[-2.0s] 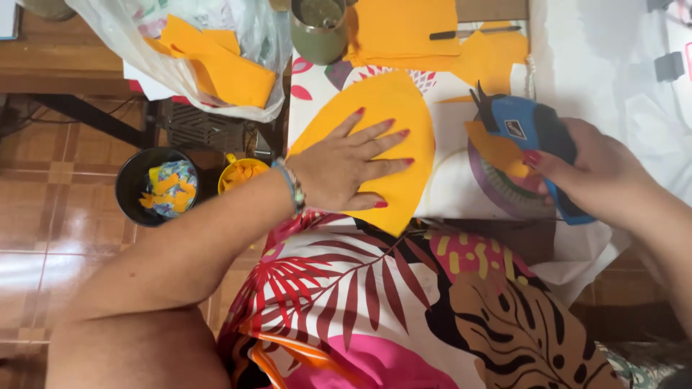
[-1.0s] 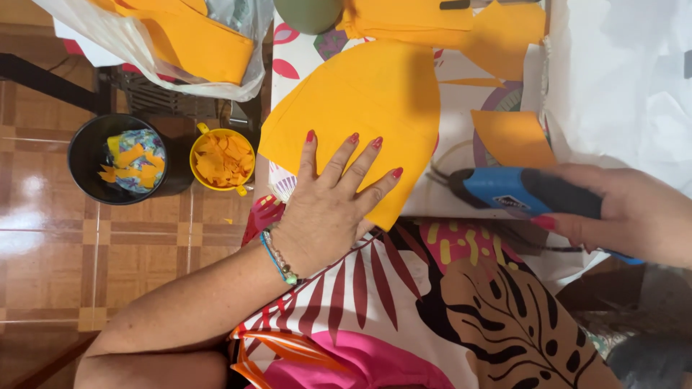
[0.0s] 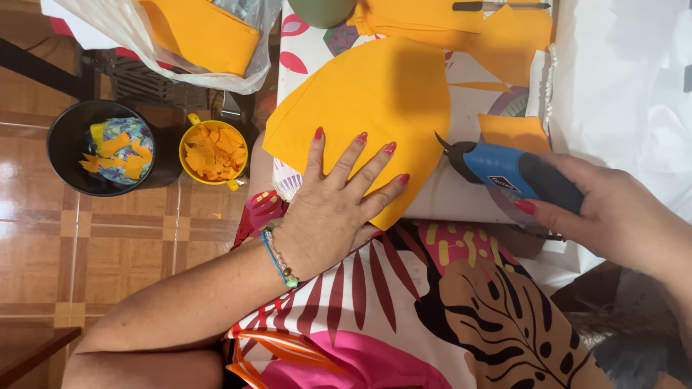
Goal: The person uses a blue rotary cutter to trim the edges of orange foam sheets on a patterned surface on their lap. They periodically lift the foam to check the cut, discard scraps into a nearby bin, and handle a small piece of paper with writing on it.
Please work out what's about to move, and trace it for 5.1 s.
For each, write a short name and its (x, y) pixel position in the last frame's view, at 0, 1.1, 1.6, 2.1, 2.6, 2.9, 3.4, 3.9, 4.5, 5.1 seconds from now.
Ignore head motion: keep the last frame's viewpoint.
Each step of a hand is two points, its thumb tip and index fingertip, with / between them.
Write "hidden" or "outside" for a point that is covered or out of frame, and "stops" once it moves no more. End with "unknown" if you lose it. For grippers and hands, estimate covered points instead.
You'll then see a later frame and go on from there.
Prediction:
blue and black electric cutter: (511, 175) (510, 172) (510, 170) (504, 165) (495, 157) (487, 151) (478, 137) (469, 133) (451, 116) (426, 97)
left hand: (375, 236)/(406, 178) (372, 235)/(404, 180) (372, 230)/(405, 181) (372, 225)/(404, 182) (373, 217)/(404, 181) (375, 205)/(403, 180) (372, 200)/(403, 179) (369, 201)/(403, 180) (371, 202)/(403, 178) (375, 209)/(405, 177)
right hand: (536, 214)/(524, 167) (533, 210)/(520, 164) (530, 209)/(517, 162) (527, 206)/(510, 153) (521, 199)/(505, 153) (508, 189)/(493, 133) (500, 179)/(486, 133) (490, 174)/(475, 128) (476, 158)/(459, 110) (441, 134)/(436, 90)

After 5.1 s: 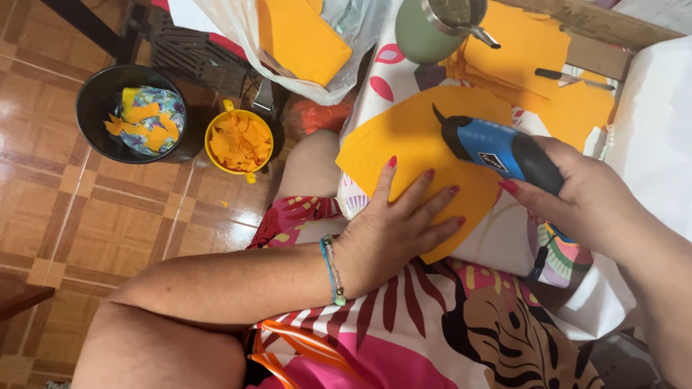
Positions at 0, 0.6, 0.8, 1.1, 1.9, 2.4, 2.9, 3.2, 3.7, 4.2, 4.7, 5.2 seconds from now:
blue and black electric cutter: (503, 151) (482, 122) (477, 114) (559, 170) (561, 197) (471, 233) (552, 215) (603, 237) (562, 211) (550, 194) stops
large orange foam sheet: (424, 170) (420, 175) (422, 176) (433, 171) (449, 197) (469, 187) (441, 181) (430, 189) (431, 182) stops
triangular orange foam offcut: hidden hidden hidden hidden (470, 108) (542, 117) (576, 116) stops
left hand: (426, 243)/(463, 220) (427, 244)/(463, 218) (430, 244)/(464, 220) (424, 235)/(469, 221) (480, 151)/(468, 106) (575, 112)/(571, 110) (476, 222)/(482, 168) (445, 216)/(451, 202) (443, 233)/(460, 173) (441, 233)/(457, 176) (437, 235)/(461, 197) (436, 235)/(460, 199)
right hand: (513, 189)/(512, 146) (492, 157)/(500, 121) (486, 152)/(493, 113) (570, 233)/(574, 177) (566, 224)/(544, 181) (475, 279)/(478, 222) (549, 245)/(534, 193) (602, 269)/(601, 222) (580, 250)/(567, 208) (568, 233)/(559, 193) (573, 233)/(563, 191) (571, 235)/(563, 188)

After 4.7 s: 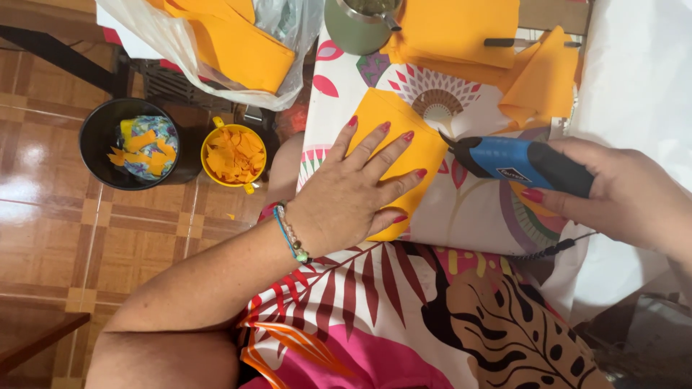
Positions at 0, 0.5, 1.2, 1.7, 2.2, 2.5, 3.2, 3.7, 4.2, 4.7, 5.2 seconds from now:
blue and black electric cutter: (519, 163) (518, 163) (512, 163) (510, 161) (515, 167) (511, 164) (502, 157) (488, 149) (467, 136) (442, 115) (432, 104)
large orange foam sheet: (387, 164) (386, 163) (383, 164) (380, 163) (380, 163) (379, 163) (374, 163) stops
right hand: (545, 201)/(531, 158) (544, 203)/(531, 155) (540, 205)/(528, 157) (539, 204)/(524, 151) (543, 208)/(534, 157) (538, 210)/(528, 154) (526, 202)/(516, 142) (515, 194)/(506, 143) (483, 175)/(485, 128) (454, 150)/(471, 96) (452, 146)/(457, 93)

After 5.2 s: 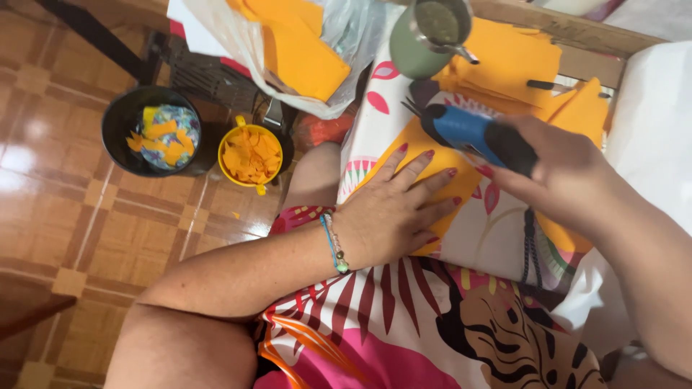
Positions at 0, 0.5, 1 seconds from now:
blue and black electric cutter: (478, 134) (509, 246) (553, 245)
large orange foam sheet: (416, 184) (422, 207) (445, 208)
thin orange foam strip: hidden (469, 156) (571, 113)
left hand: (433, 239)/(456, 203) (449, 181)/(462, 148) (521, 160)/(560, 127)
right hand: (495, 175)/(502, 127) (508, 282)/(538, 221) (547, 279)/(557, 221)

